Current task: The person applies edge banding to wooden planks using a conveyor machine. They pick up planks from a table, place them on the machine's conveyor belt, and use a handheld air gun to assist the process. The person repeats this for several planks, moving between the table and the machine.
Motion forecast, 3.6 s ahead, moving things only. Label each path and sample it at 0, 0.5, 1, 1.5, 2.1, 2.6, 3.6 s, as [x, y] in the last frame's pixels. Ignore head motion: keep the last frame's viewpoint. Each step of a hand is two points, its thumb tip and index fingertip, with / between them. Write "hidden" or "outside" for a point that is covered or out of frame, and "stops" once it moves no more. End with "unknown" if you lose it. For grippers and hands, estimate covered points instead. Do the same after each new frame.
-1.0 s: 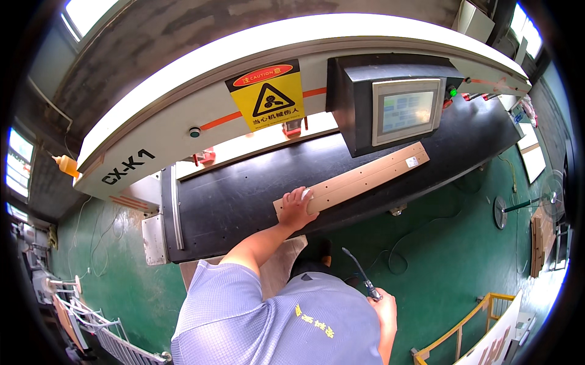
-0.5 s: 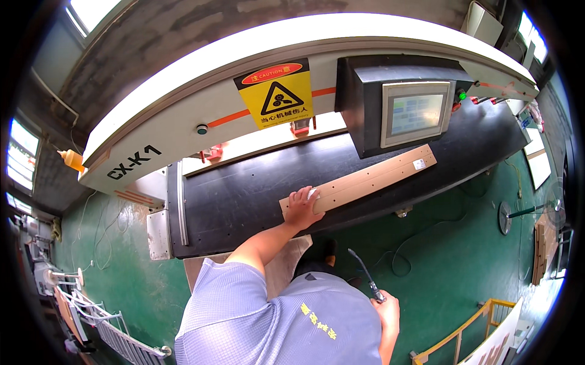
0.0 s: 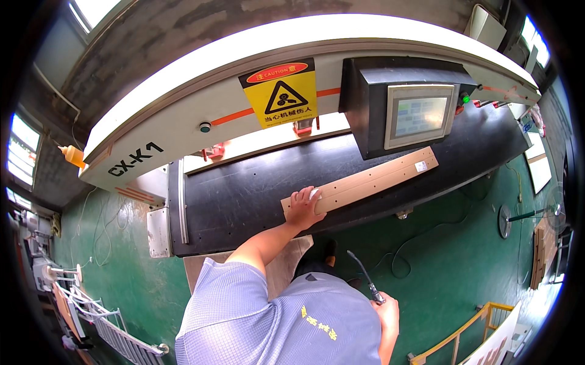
handheld air gun: [371, 286] [371, 286] [371, 286] [377, 279] [374, 279] [367, 271] [365, 270]
wide plain wooden board: [265, 141] [265, 141] [265, 141] [266, 148] [285, 166] [279, 165] [279, 165]
narrow drilled wooden plank: hidden hidden hidden hidden hidden [247, 156] [368, 185]
left hand: [323, 214]/[319, 191] [323, 214]/[319, 190] [315, 185]/[307, 166] [287, 159]/[273, 147] [273, 139]/[268, 131] [272, 148]/[273, 140] [318, 186]/[313, 159]

